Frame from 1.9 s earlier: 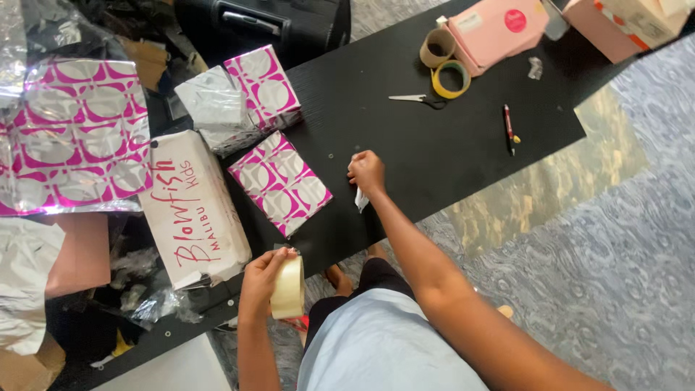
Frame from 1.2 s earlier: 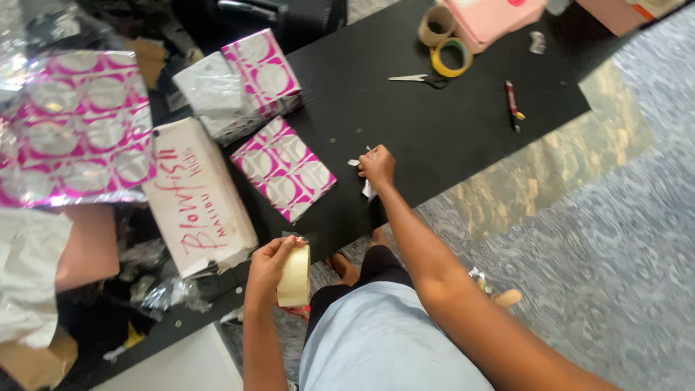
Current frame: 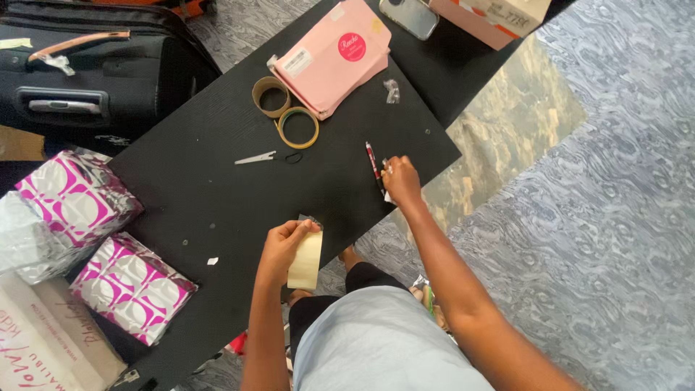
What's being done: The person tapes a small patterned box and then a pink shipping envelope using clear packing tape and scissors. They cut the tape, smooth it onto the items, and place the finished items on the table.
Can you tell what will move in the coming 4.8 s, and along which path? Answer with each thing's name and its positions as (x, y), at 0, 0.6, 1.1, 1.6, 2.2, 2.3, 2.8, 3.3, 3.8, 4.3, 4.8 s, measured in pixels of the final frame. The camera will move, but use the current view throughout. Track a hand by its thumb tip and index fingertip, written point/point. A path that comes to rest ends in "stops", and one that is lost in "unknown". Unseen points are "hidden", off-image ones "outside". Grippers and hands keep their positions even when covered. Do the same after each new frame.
roll of clear packing tape: (306, 258) (308, 262) (294, 274) (248, 316) (238, 332) (240, 333) (237, 337) (218, 364) (216, 369) (201, 385) outside
crumpled wad of tape and paper scraps: (388, 182) (396, 123) (374, 139) (332, 185) (327, 219) (320, 230) (296, 269) (224, 256) (216, 264) (244, 232) hidden
left hand: (309, 220)/(317, 230) (306, 225)/(316, 234) (292, 234)/(303, 243) (239, 280)/(252, 283) (228, 296)/(243, 299) (231, 295)/(246, 297) (226, 302)/(240, 304) (200, 330)/(216, 330) (197, 338)/(213, 337) (175, 354)/(194, 350) (145, 380)/(165, 374)
right hand: (383, 171)/(388, 165) (392, 94)/(395, 88) (375, 112)/(374, 109) (332, 150)/(328, 160) (315, 199)/(313, 188) (310, 214)/(305, 197) (264, 254)/(260, 241) (229, 251)/(224, 243) (231, 269)/(226, 259) (238, 232)/(238, 230) (133, 267)/(163, 280)

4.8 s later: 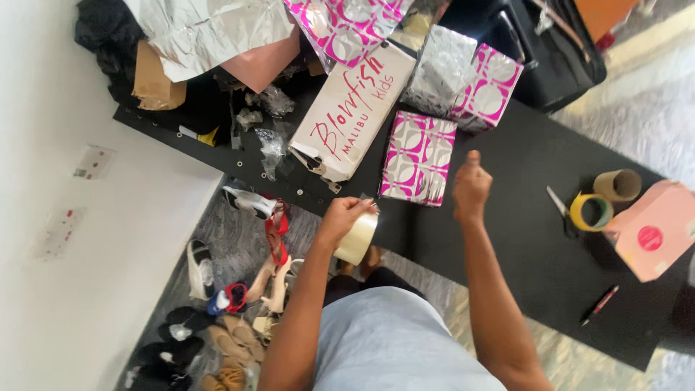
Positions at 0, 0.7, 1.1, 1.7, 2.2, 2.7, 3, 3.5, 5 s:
roll of clear packing tape: (357, 237) (319, 227) (253, 202) (227, 193) (223, 188) (222, 190) (220, 194) (223, 183) (318, 223)
crumpled wad of tape and paper scraps: hidden hidden hidden (293, 127) (304, 108) (274, 97) (279, 99) (266, 121) (422, 194)
left hand: (370, 201)/(374, 213) (312, 193)/(322, 199) (244, 168)/(256, 175) (224, 161)/(234, 169) (223, 156)/(234, 166) (221, 157)/(232, 168) (221, 161)/(232, 172) (225, 148)/(236, 158) (342, 193)/(347, 204)
right hand: (474, 155)/(460, 179) (347, 122)/(364, 120) (280, 158)/(272, 113) (295, 131)/(291, 120) (309, 88)/(298, 89) (267, 114)/(296, 82) (278, 108)/(287, 88) (269, 131)/(275, 105) (438, 180)/(430, 178)

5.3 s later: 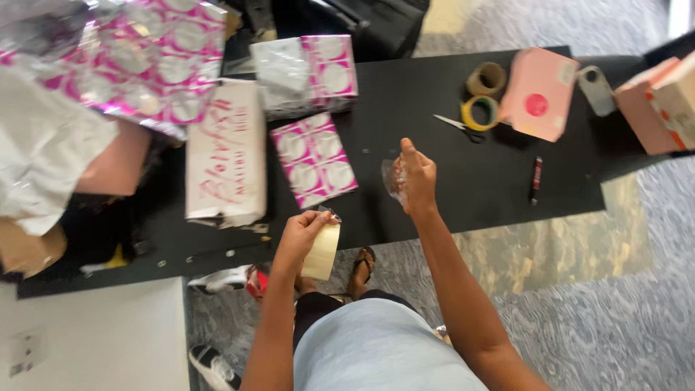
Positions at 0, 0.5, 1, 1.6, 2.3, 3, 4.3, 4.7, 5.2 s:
roll of clear packing tape: (321, 250) (404, 233) (435, 199) (455, 186) (545, 155) (546, 154) (543, 163) (540, 162) (532, 162)
crumpled wad of tape and paper scraps: (395, 179) (463, 165) (459, 155) (500, 125) (550, 122) (552, 114) (564, 114) (558, 115) (556, 115)
left hand: (327, 213)/(335, 221) (420, 196)/(420, 210) (453, 169)/(455, 176) (478, 160)/(472, 171) (561, 121)/(558, 133) (557, 119)/(554, 133) (549, 131)/(551, 143) (546, 130)/(548, 143) (537, 132)/(538, 143)
right hand: (408, 142)/(404, 165) (479, 143)/(479, 138) (464, 131)/(458, 134) (524, 86)/(517, 95) (574, 88)/(555, 98) (572, 77)/(573, 95) (590, 84)/(575, 89) (589, 88)/(573, 106) (586, 89)/(565, 95)

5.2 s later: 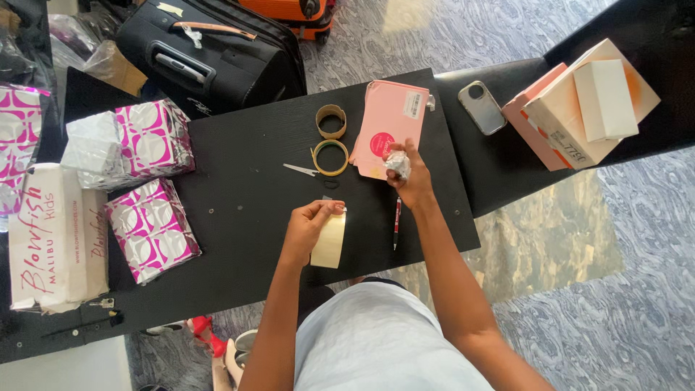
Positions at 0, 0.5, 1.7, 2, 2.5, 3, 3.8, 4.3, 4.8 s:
roll of clear packing tape: (328, 239) (317, 238) (366, 196) (379, 191) (389, 191) (381, 195) (221, 227) (197, 238) (205, 235)
flat pink shipping box with round sticker: (390, 128) (390, 128) (390, 128) (390, 128) (390, 128) (403, 128) (294, 200) (265, 211) (256, 216)
crumpled wad of tape and paper scraps: (397, 164) (394, 172) (450, 137) (445, 128) (437, 140) stops
left hand: (332, 204)/(342, 214) (324, 204)/(333, 212) (373, 164)/(378, 172) (382, 159)/(388, 164) (387, 160)/(395, 166) (375, 165)/(384, 171) (202, 196)/(217, 197) (183, 213)/(196, 213) (192, 207)/(206, 208)
right hand: (409, 139)/(392, 146) (401, 149)/(390, 162) (443, 129)/(455, 122) (433, 135)/(451, 112) (449, 106)/(449, 103) (412, 107)/(427, 99) (327, 149)/(330, 139) (306, 162)/(309, 152) (315, 166)/(316, 164)

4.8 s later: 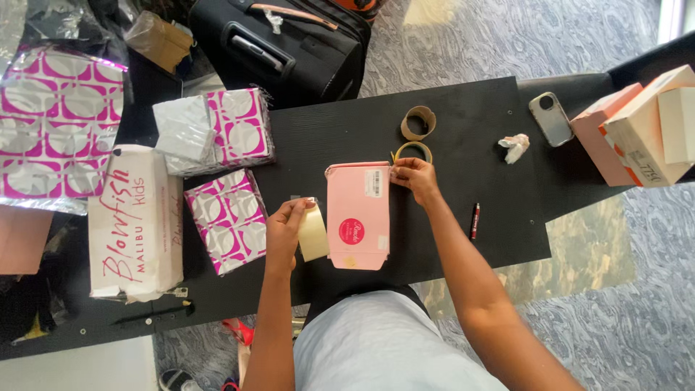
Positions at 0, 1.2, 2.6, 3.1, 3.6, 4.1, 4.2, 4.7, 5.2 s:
roll of clear packing tape: (313, 232) (359, 197) (384, 198) (391, 195) (358, 195) (324, 221) (319, 221) (309, 220) (307, 216)
flat pink shipping box with round sticker: (358, 215) (381, 211) (381, 211) (381, 211) (381, 211) (362, 211) stops
left hand: (302, 203)/(312, 205) (342, 168)/(352, 167) (375, 168)/(383, 170) (381, 164)/(389, 165) (342, 165)/(350, 163) (307, 193)/(315, 189) (303, 194)/(311, 191) (290, 192)/(298, 189) (287, 188)/(297, 185)
right hand: (398, 166)/(397, 164) (485, 141)/(476, 142) (514, 142)/(518, 142) (518, 140)/(516, 138) (450, 146)/(449, 145) (365, 195)/(377, 162) (365, 187)/(377, 159) (370, 188)/(389, 166) (364, 199)/(383, 187)

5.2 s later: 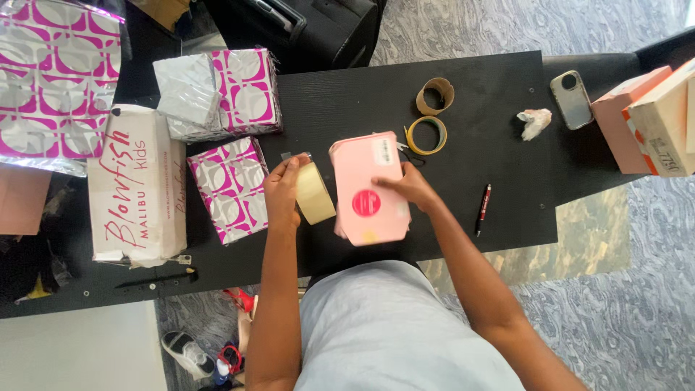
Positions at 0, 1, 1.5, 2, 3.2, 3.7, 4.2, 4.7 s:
roll of clear packing tape: (313, 192) (314, 169) (323, 179) (289, 177) (279, 158) (317, 150) (322, 137) (310, 163)
flat pink shipping box with round sticker: (370, 188) (367, 190) (345, 186) (327, 185) (339, 172) (356, 187) (367, 180) (379, 179)
left hand: (295, 161)/(305, 159) (334, 148)/(337, 146) (312, 148)/(320, 148) (272, 161)/(277, 153) (249, 144)/(257, 133) (305, 139)/(313, 134) (311, 129)/(319, 123) (289, 142)/(296, 134)
right hand: (372, 180)/(392, 168) (407, 147)/(390, 148) (344, 180)/(356, 136) (337, 164)/(364, 154) (367, 177)/(366, 145) (389, 174)/(386, 154) (396, 144)/(389, 138) (425, 140)/(412, 140)

